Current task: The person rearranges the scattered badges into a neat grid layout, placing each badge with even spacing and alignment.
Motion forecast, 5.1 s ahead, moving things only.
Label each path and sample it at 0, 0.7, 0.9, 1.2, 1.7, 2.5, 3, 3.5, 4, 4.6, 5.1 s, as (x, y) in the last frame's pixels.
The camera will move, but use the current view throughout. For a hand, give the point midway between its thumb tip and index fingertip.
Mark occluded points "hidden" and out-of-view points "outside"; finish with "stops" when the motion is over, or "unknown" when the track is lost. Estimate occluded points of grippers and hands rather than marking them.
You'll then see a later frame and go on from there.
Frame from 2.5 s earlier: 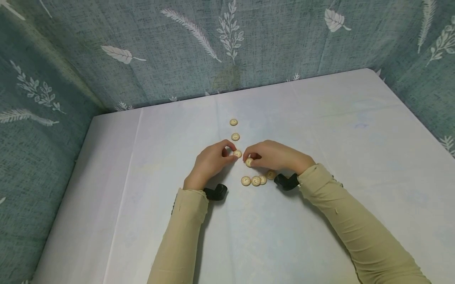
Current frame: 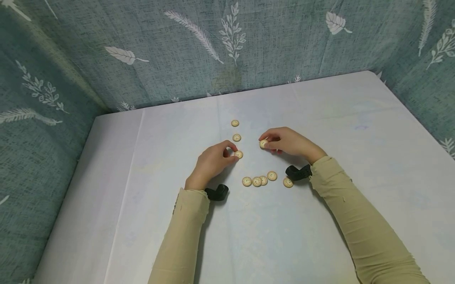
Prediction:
round cream button badge: (264, 144) (263, 137) (262, 136) (261, 132) (258, 128) (254, 122) (253, 120) stops
right hand: (256, 143) (256, 136) (255, 135) (253, 132) (251, 127) (247, 122) stops

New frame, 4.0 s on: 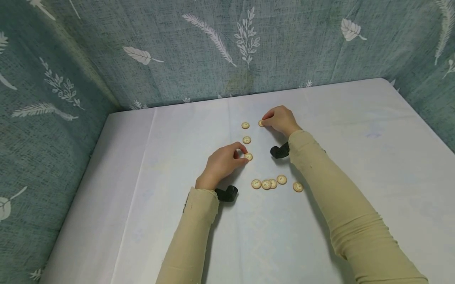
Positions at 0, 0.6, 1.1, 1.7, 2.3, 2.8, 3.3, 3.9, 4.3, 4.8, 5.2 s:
right hand: (257, 123) (256, 123) (256, 122) (259, 120) (258, 120) (259, 118) (265, 122) (269, 134) (270, 135) (266, 144) (260, 155)

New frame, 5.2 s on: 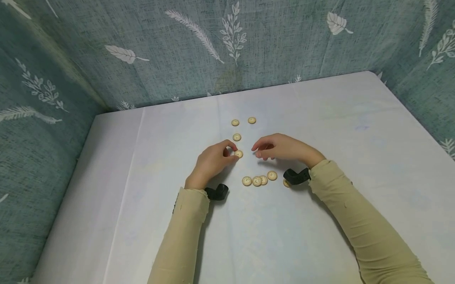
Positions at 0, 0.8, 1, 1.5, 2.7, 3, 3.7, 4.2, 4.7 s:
round cream button badge: (247, 181) (247, 181) (247, 181) (246, 182) (247, 180) (247, 179) (248, 176) (251, 172) (256, 164)
right hand: (249, 153) (242, 177) (240, 179) (239, 182) (241, 179) (240, 178) (242, 174) (244, 170) (250, 162)

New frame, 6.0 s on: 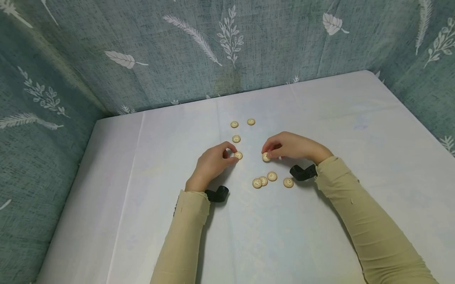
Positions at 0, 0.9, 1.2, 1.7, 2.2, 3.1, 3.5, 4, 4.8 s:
round cream button badge: (267, 157) (264, 153) (264, 153) (264, 147) (263, 144) (257, 138) (254, 136) stops
right hand: (259, 155) (259, 153) (258, 152) (259, 146) (257, 142) (251, 137) (248, 135) (247, 134) (248, 131)

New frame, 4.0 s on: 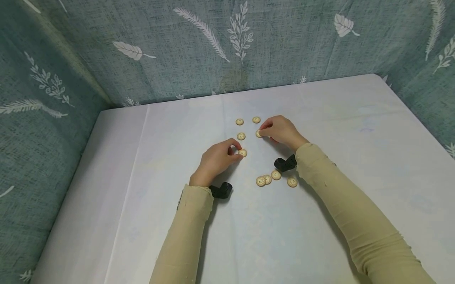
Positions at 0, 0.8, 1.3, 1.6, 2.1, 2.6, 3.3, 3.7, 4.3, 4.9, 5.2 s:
right hand: (253, 133) (254, 130) (256, 128) (258, 126) (261, 131) (271, 136) (270, 139) (265, 148) (262, 154) (255, 170) (255, 173)

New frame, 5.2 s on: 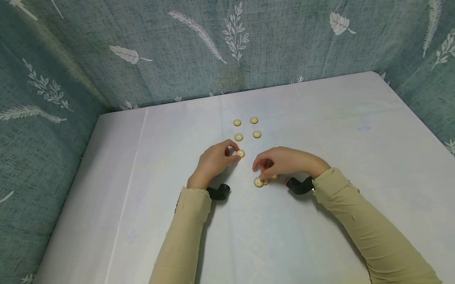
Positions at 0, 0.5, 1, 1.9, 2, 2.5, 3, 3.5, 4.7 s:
round cream button badge: (259, 181) (259, 182) (256, 183) (256, 182) (256, 182) (256, 180) (258, 178) (262, 173) (265, 164)
right hand: (252, 174) (251, 182) (250, 184) (249, 183) (249, 182) (249, 179) (252, 178) (256, 174) (259, 163)

